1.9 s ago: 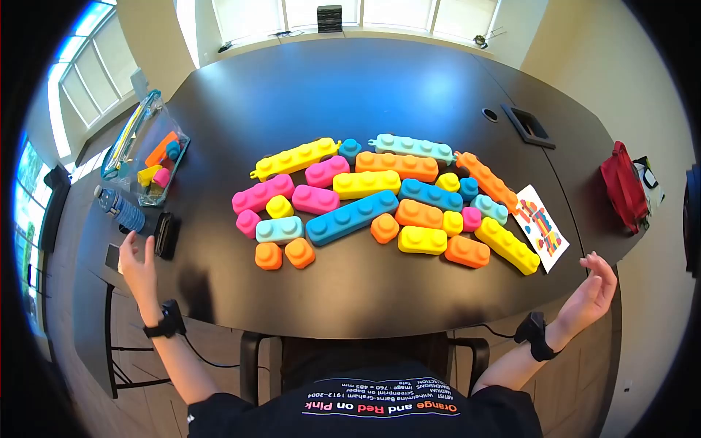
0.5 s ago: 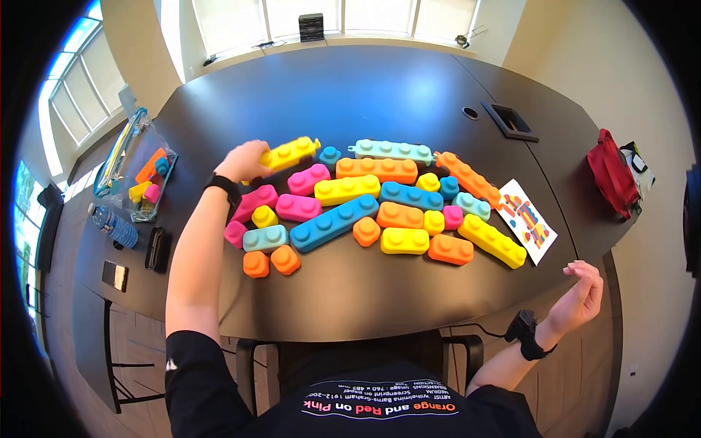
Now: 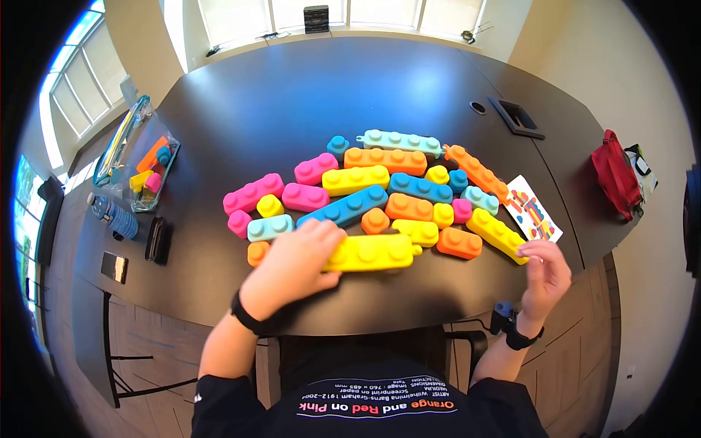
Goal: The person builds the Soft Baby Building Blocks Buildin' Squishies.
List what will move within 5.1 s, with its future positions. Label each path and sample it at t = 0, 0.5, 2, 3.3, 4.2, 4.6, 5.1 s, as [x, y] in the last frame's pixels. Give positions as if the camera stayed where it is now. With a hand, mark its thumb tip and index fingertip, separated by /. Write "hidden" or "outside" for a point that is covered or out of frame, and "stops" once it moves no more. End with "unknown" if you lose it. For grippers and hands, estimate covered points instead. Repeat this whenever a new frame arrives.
yellow wheeled base block: [359, 253] [376, 271] [379, 270] [375, 265] stops
pink single-stud block: [240, 223] [240, 223] [240, 223] [239, 222] [337, 264] stops
left hand: [333, 270]/[341, 235] [351, 286]/[353, 248] [347, 287]/[347, 256] [237, 229]/[231, 208] [328, 276]/[337, 251] [340, 276]/[335, 247] [268, 220]/[266, 192]
right hand: [529, 250]/[529, 249] [419, 276]/[413, 255] [423, 272]/[418, 259] stops

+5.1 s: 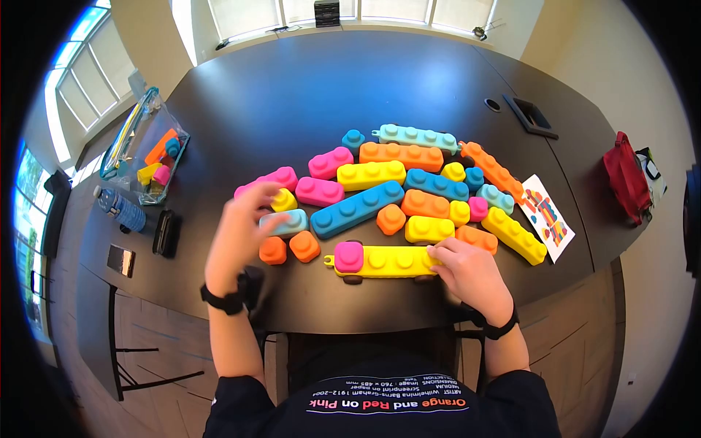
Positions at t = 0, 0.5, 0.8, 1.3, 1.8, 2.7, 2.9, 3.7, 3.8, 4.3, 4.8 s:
pink three-stud block: [272, 182] [257, 163] [375, 225] [412, 252] [404, 255] stops
yellow single-stud block: [284, 200] [284, 200] [284, 200] [284, 200] [284, 200] [284, 200] [284, 200] [284, 200] [284, 200] [281, 198] [372, 246]
left hand: [282, 215]/[279, 186] [246, 189]/[237, 166] [341, 245]/[339, 202] [351, 270]/[354, 240] [352, 268]/[352, 243] [346, 269]/[347, 242] [347, 268]/[348, 243] [332, 250]/[329, 211] [296, 210]/[289, 177] [284, 203]/[272, 188] [365, 261]/[370, 227]
right hand: [435, 267]/[433, 252] [437, 267]/[432, 244] [425, 254]/[432, 199] [437, 266]/[439, 236] [421, 267]/[418, 241] [415, 269]/[407, 241] [415, 269]/[407, 241] [438, 260]/[433, 233] [437, 263]/[432, 238] stops

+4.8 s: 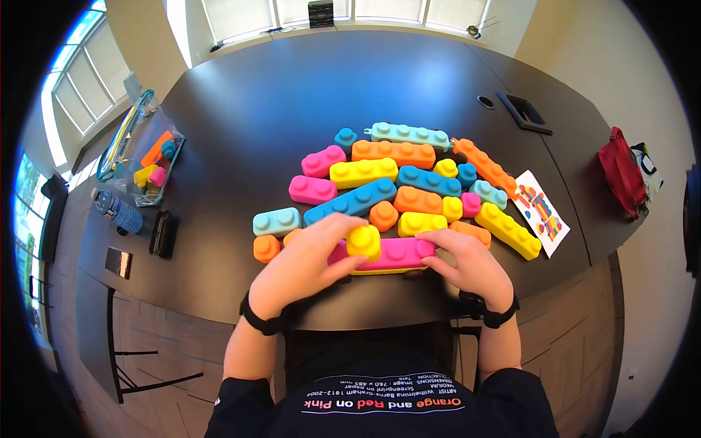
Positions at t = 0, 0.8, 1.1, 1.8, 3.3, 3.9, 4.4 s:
pink three-stud block: [395, 254] [396, 253] [393, 254] [397, 259] [399, 264] [395, 266] [384, 266]
yellow single-stud block: [364, 242] [363, 247] [364, 248] [369, 257] [366, 248] [369, 248] [358, 248]
light blue two-stud block: [276, 222] [276, 222] [275, 223] [401, 228] [412, 245] [415, 246] [406, 246]
orange single-stud block: [266, 249] [266, 249] [266, 249] [266, 249] [266, 249] [266, 249] [282, 212]
left hand: [357, 257]/[361, 223] [347, 251]/[349, 215] [260, 223]/[258, 198] [379, 236]/[394, 204] [362, 265]/[360, 230] [291, 256]/[280, 198] [291, 223]/[282, 181]
right hand: [426, 260]/[421, 236] [424, 259]/[420, 236] [424, 258]/[420, 236] [416, 245]/[419, 198] [417, 259]/[420, 226] [427, 261]/[432, 220] [421, 259]/[422, 227]

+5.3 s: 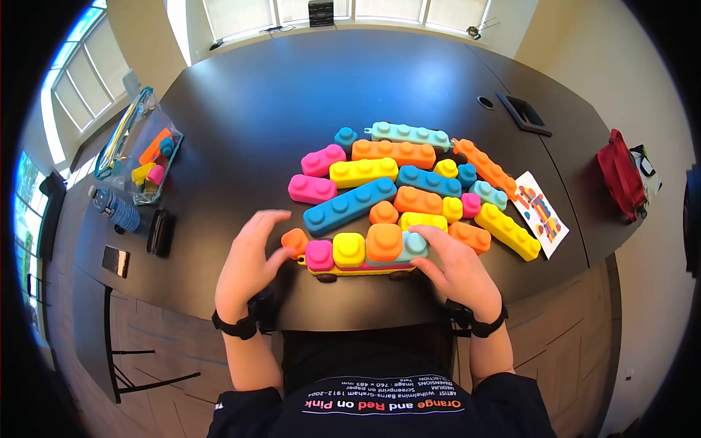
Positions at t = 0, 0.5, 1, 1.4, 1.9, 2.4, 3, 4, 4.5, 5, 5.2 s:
yellow wheeled base block: [363, 273] [360, 274] [392, 276] [388, 273] [386, 274] [375, 274] [372, 279] [266, 194] stops
pink single-stud block: [320, 255] [319, 256] hidden hidden hidden hidden hidden hidden [227, 202] stops
pink three-stud block: [377, 268] [375, 269] [398, 271] [393, 268] [395, 271] [383, 270] [379, 275] [271, 180] stops
yellow single-stud block: [348, 250] [348, 250] [354, 253] [360, 255] [357, 253] [352, 251] [345, 263] [238, 179] stops
light blue two-stud block: [406, 250] [406, 249] [412, 260] [403, 263] [402, 264] [393, 262] [385, 271] [274, 166] stops
orange single-stud block: [384, 242] [384, 242] [385, 244] [388, 242] [388, 242] [386, 243] [380, 251] [253, 155] stops
orange single-stud block: [294, 242] [285, 229] [412, 225] [423, 239] [422, 239] [421, 240] [415, 244] [276, 140] stops
left hand: [287, 246]/[287, 212] [285, 241]/[283, 213] [400, 242]/[419, 198] [385, 262]/[388, 218] [381, 264]/[381, 218] [351, 275]/[352, 237] [346, 283]/[343, 246] [254, 201]/[240, 175] [242, 189]/[219, 147] [290, 241]/[277, 220] [295, 237]/[284, 217]
right hand: [413, 260]/[414, 226] [413, 260]/[414, 227] [420, 243]/[422, 196] [430, 251]/[427, 215] [426, 257]/[426, 219] [421, 262]/[424, 219] [421, 266]/[421, 218] [442, 262]/[442, 239] [453, 269]/[454, 245] [447, 270]/[445, 245] [474, 247]/[480, 216]

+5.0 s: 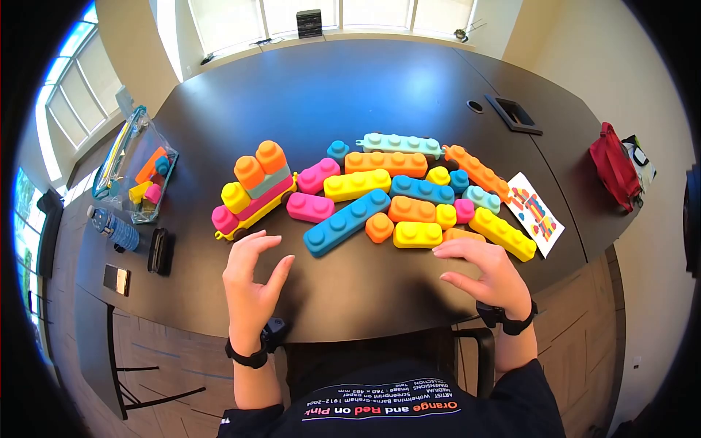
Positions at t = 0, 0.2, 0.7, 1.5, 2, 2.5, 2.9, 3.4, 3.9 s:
light blue wheeled base block: [402, 145] [402, 145] [399, 144] [399, 139] [378, 278] [384, 272] stops
left hand: [288, 256]/[274, 237] [293, 252]/[281, 234] [301, 260]/[293, 239] [307, 260]/[296, 233] [349, 297]/[353, 260] stops
right hand: [443, 277]/[439, 252] [467, 254]/[471, 223] [424, 149]/[415, 135] [431, 170]/[423, 133] [405, 288]/[394, 259] [424, 274]/[427, 259] [424, 273]/[428, 259] [423, 272]/[427, 258] [438, 206]/[441, 190]

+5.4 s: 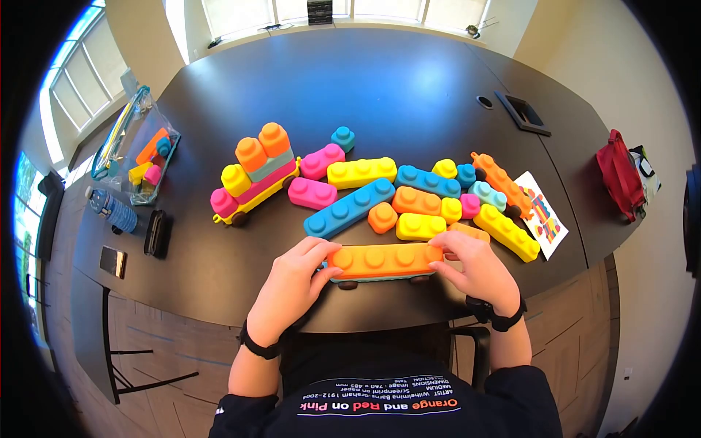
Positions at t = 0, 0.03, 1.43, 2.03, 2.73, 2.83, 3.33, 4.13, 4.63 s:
teal single-stud block: [343, 138] [343, 138] [343, 138] [349, 142] [327, 226] [334, 248] [337, 261] stops
left hand: [335, 268]/[336, 247] [334, 268]/[335, 248] [335, 267]/[333, 248] [345, 128]/[351, 126] [319, 235]/[328, 205] [324, 257]/[335, 227] [349, 280]/[347, 240] stops
right hand: [432, 262]/[435, 243] [431, 263]/[434, 244] [427, 265]/[433, 246] [428, 265]/[433, 247] [427, 265]/[431, 245] [427, 266]/[431, 246] [425, 265]/[428, 245] [426, 265]/[431, 246] [390, 167]/[393, 155]

